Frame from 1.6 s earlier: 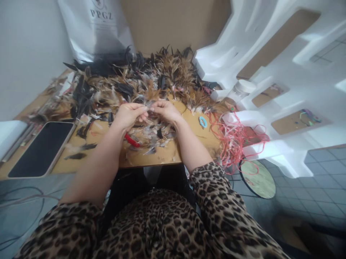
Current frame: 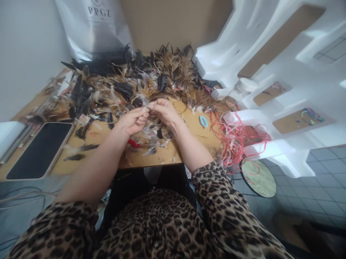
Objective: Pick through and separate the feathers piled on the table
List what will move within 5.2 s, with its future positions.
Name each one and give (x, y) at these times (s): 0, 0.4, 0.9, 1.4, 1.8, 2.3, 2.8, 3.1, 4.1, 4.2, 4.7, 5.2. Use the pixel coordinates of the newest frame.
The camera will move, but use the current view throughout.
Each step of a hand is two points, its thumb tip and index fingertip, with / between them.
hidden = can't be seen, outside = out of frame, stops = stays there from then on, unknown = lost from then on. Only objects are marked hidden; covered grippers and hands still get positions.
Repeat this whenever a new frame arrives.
bunch of brown feathers: (155, 100) (156, 97) (158, 93) (156, 93) (156, 96) (150, 100) (145, 98) (146, 98) (142, 99) (142, 99) (144, 99) (146, 99)
left hand: (149, 111)/(148, 110) (149, 109)/(149, 111) (144, 102)/(146, 110) (146, 106)/(146, 109) (146, 105)/(147, 108) (149, 111)/(148, 109) (151, 114)/(148, 112) (150, 114)/(148, 112) (145, 112)/(144, 111) (145, 112)/(143, 111) (149, 115)/(145, 110) (145, 113)/(145, 105)

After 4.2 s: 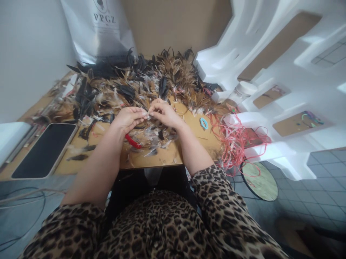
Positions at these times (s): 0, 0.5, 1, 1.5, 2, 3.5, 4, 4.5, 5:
bunch of brown feathers: (144, 101) (147, 101) (148, 101) (149, 101) (149, 100) (150, 99) (148, 99) (139, 90) (148, 96)
left hand: (147, 114)/(145, 113) (151, 117)/(147, 111) (147, 115)/(148, 107) (146, 115)/(148, 106) (146, 114)/(148, 106) (144, 111)/(146, 106) (150, 111)/(148, 109) (136, 99)/(134, 102) (150, 111)/(147, 108)
right hand: (151, 113)/(150, 115) (151, 113)/(147, 114) (150, 113)/(148, 114) (149, 114)/(148, 113) (150, 112)/(149, 113) (156, 108)/(156, 108) (152, 108)/(151, 109) (146, 105)/(148, 108) (149, 105)/(155, 110)

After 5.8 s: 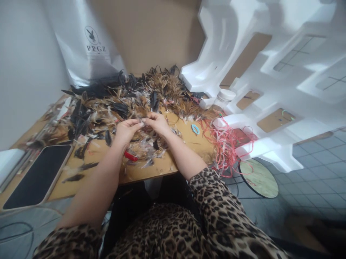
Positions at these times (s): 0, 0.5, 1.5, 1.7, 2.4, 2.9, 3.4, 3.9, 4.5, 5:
bunch of brown feathers: (143, 112) (192, 99) (191, 109) stops
left hand: (144, 125)/(141, 122) (138, 121)/(138, 120) (130, 119)/(132, 119) (130, 118)/(131, 119) (126, 117)/(128, 118) (128, 118)/(130, 119) (130, 119)/(132, 119) (140, 124)/(142, 126) (141, 128)/(141, 130) unknown
right hand: (142, 119)/(146, 122) (192, 104)/(192, 107) (200, 116)/(201, 113) (202, 116)/(203, 113) (164, 119)/(163, 120) (144, 125)/(140, 124) (141, 124)/(141, 126) (142, 119)/(143, 122) (142, 120)/(141, 122) (141, 121)/(140, 123)

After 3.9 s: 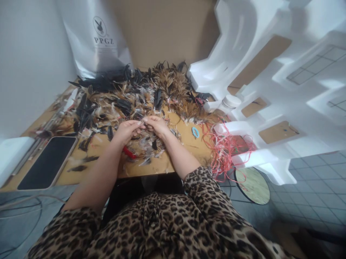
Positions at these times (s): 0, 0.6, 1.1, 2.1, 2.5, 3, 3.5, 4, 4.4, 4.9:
small tuft of tan and white feathers: (143, 121) (141, 122) (141, 121) (128, 110) (129, 111) (130, 112) (133, 114) (139, 117) stops
right hand: (144, 119)/(145, 122) (143, 121)/(143, 122) (142, 121)/(142, 122) (144, 132)/(146, 132) (148, 121)/(148, 122) (147, 119)/(147, 121) (145, 122)/(144, 123) (144, 124)/(143, 127) (143, 126)/(143, 128) (142, 121)/(142, 123)

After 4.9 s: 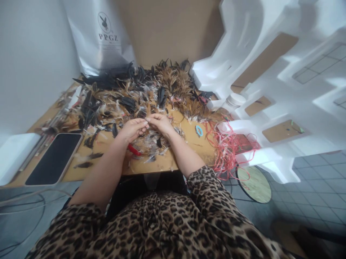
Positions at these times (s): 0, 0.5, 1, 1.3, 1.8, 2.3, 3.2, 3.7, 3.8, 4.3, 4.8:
small tuft of tan and white feathers: (146, 114) (148, 114) (134, 105) (135, 107) (139, 109) (144, 113) (144, 112) (138, 109) (135, 108) (131, 105) (132, 106)
left hand: (148, 123)/(147, 124) (149, 124)/(150, 124) (141, 117)/(140, 117) (141, 118)/(141, 118) (143, 120)/(143, 120) (146, 123)/(146, 123) (146, 123)/(147, 122) (143, 120)/(143, 120) (140, 117)/(140, 117) (135, 115)/(134, 114) (136, 115)/(135, 115)
right hand: (147, 119)/(147, 120) (147, 118)/(150, 120) (150, 120)/(150, 120) (152, 128)/(150, 127) (153, 117)/(150, 117) (151, 119)/(148, 118) (148, 117)/(149, 119) (148, 118)/(149, 119) (149, 119)/(150, 121) (152, 125)/(149, 123) (148, 124)/(148, 124)

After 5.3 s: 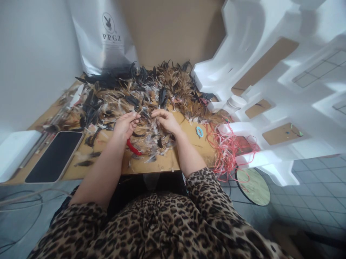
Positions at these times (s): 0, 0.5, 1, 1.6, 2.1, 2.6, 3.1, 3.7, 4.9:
small tuft of tan and white feathers: (134, 106) (135, 107) (138, 108) (143, 113) (147, 116) (150, 117) (139, 106) (144, 111) (139, 108)
left hand: (137, 115)/(136, 114) (140, 116)/(139, 116) (144, 119)/(144, 119) (149, 123)/(148, 123) (150, 125)/(149, 126) (152, 128)/(151, 128) (144, 118)/(143, 119) (146, 121)/(147, 121) (144, 119)/(143, 120)
right hand: (157, 119)/(153, 117) (156, 121)/(155, 121) (159, 129)/(159, 129) (159, 128)/(158, 129) (159, 127)/(159, 127) (155, 123)/(155, 123) (154, 126)/(158, 128) (153, 120)/(155, 121) (154, 118)/(154, 119)

